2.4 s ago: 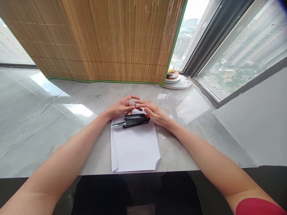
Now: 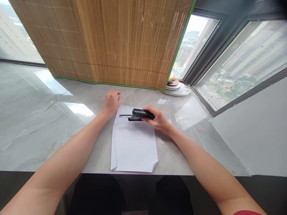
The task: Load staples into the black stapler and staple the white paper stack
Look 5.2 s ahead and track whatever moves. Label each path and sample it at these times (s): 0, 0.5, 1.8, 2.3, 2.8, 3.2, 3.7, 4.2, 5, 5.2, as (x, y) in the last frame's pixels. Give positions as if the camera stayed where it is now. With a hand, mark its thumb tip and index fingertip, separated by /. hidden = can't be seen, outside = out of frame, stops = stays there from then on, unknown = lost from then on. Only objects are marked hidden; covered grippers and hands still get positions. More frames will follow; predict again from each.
black stapler: (141, 115) (147, 110) (146, 110) (149, 110) (163, 99) (161, 106) (158, 108) (153, 107) stops
white paper stack: (134, 140) (134, 140) (134, 140) (134, 140) (134, 138) (136, 135) (136, 136) (134, 138) stops
strip of metal staples: (119, 94) (134, 106) hidden hidden hidden hidden hidden hidden hidden hidden
left hand: (118, 95)/(122, 95) (135, 107)/(136, 106) (136, 112)/(136, 112) (140, 112)/(138, 107) (136, 106)/(137, 104) (133, 105)/(133, 107) (138, 111)/(141, 109) (141, 120)/(148, 117) stops
right hand: (143, 118)/(142, 113) (147, 113)/(147, 108) (148, 114)/(146, 108) (150, 114)/(149, 107) (163, 101)/(164, 97) (159, 108)/(160, 104) (154, 109)/(152, 104) (150, 108)/(146, 103) (149, 108)/(144, 103) (149, 108)/(144, 104)

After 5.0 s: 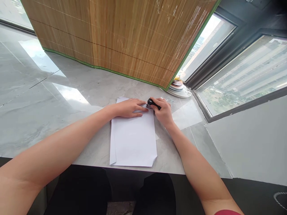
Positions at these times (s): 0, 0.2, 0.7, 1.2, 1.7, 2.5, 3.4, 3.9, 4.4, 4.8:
black stapler: (153, 105) (153, 105) (152, 104) (152, 105) (152, 105) (149, 105) (163, 101) (163, 101) (141, 110) (143, 111)
left hand: (141, 115)/(149, 113) (141, 115)/(149, 114) (141, 115)/(149, 113) (141, 115)/(149, 113) (141, 115)/(149, 113) (141, 115)/(148, 112) (141, 115)/(147, 108) (141, 115)/(148, 109) (129, 86)/(128, 92) (128, 86)/(125, 93)
right hand: (152, 104)/(148, 99) (152, 105)/(147, 100) (152, 105)/(147, 100) (152, 105)/(147, 100) (152, 105)/(147, 100) (151, 106)/(144, 103) (164, 100)/(162, 95) (163, 101)/(163, 98) (139, 112)/(139, 106) (144, 116)/(146, 115)

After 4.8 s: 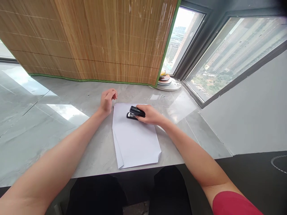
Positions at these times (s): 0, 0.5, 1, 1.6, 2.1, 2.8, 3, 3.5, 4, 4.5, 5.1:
black stapler: (136, 113) (171, 112) (173, 113) (173, 113) (173, 113) (170, 114) (163, 112) (111, 113) (107, 113) stops
white paper stack: (136, 136) (170, 130) (172, 130) (172, 130) (172, 130) (167, 130) (160, 129) (103, 133) stops
left hand: (116, 93)/(115, 99) (116, 94)/(116, 100) (115, 94)/(115, 100) (116, 94)/(116, 100) (116, 94)/(116, 100) (114, 93)/(113, 100) (110, 92)/(109, 98) (38, 82)/(49, 97) (58, 82)/(63, 95) (70, 84)/(68, 94) (97, 99)/(91, 100)
right hand: (137, 117)/(139, 116) (169, 114)/(171, 112) (186, 102)/(189, 110) (184, 102)/(188, 110) (180, 103)/(184, 109) (159, 102)/(160, 95) (153, 102)/(154, 95) (105, 102)/(109, 92) (142, 92)/(149, 99) (160, 94)/(169, 100) (159, 95)/(167, 100)

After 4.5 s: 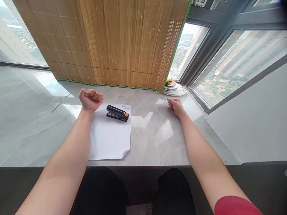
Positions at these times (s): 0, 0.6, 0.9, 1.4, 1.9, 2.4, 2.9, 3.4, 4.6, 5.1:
black stapler: (117, 113) (117, 113) (131, 116) (146, 111) stops
white paper stack: (110, 133) (112, 132) (125, 135) (143, 128) (142, 127) (142, 127) (142, 128) (141, 128) stops
strip of metal staples: hidden (122, 96) (122, 96) (122, 96) (112, 97) (103, 98) hidden hidden hidden hidden
left hand: (90, 87)/(88, 96) (110, 101)/(105, 101) (132, 100)/(125, 102) (142, 98)/(136, 101) (124, 97)/(122, 94) (115, 98)/(117, 96) (135, 110)/(138, 107) (134, 110)/(136, 106) (132, 100)/(129, 103) (134, 105)/(124, 106)
right hand: (166, 98)/(175, 104) (165, 100)/(173, 104) (166, 99)/(173, 103) (166, 99)/(174, 104) (166, 99)/(173, 104) (166, 99)/(173, 104) (165, 100)/(172, 104) (150, 105)/(154, 106) (160, 110)/(150, 106) (157, 112)/(148, 109)

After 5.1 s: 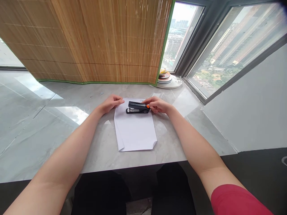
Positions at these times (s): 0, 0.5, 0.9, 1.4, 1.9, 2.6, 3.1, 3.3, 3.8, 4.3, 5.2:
black stapler: (138, 107) (138, 108) (138, 110) (137, 106) (140, 96) (140, 101) (137, 114) stops
strip of metal staples: hidden hidden hidden hidden hidden hidden (131, 95) (133, 98) (133, 98) (148, 89) (158, 93)
left hand: (126, 103)/(115, 105) (117, 92)/(108, 97) (118, 93)/(109, 98) (117, 91)/(116, 96) (120, 88)/(126, 93) (122, 92)/(125, 90) (132, 96)/(131, 100) (134, 99)/(133, 102) (134, 99)/(133, 102) (126, 90)/(128, 93) (123, 90)/(123, 97)
right hand: (151, 109)/(141, 106) (151, 109)/(142, 108) (145, 105)/(140, 105) (139, 109)/(139, 107) (143, 100)/(138, 97) (139, 105)/(140, 102) (136, 112)/(135, 109) (138, 103)/(135, 100) (139, 101)/(135, 100) (153, 88)/(149, 91) (162, 89)/(159, 93)

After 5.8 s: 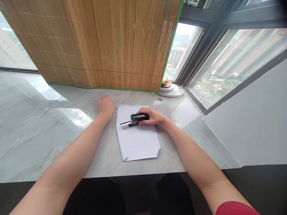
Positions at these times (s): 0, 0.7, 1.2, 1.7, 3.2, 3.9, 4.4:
black stapler: (139, 119) (141, 111) (141, 111) (141, 111) (145, 111) (160, 101) (157, 106)
white paper stack: (138, 134) (138, 134) (138, 134) (138, 134) (138, 134) (137, 130) (135, 128)
strip of metal staples: hidden (122, 97) (123, 97) (129, 107) hidden hidden hidden
left hand: (112, 102)/(112, 102) (123, 99)/(125, 98) (124, 95)/(126, 95) (133, 108)/(132, 106) (136, 113)/(136, 107) (131, 106)/(130, 106) (129, 103)/(129, 104)
right hand: (139, 124)/(137, 118) (140, 113)/(143, 112) (141, 113)/(144, 112) (140, 114)/(143, 112) (144, 114)/(146, 112) (159, 100)/(161, 96) (155, 108)/(152, 103)

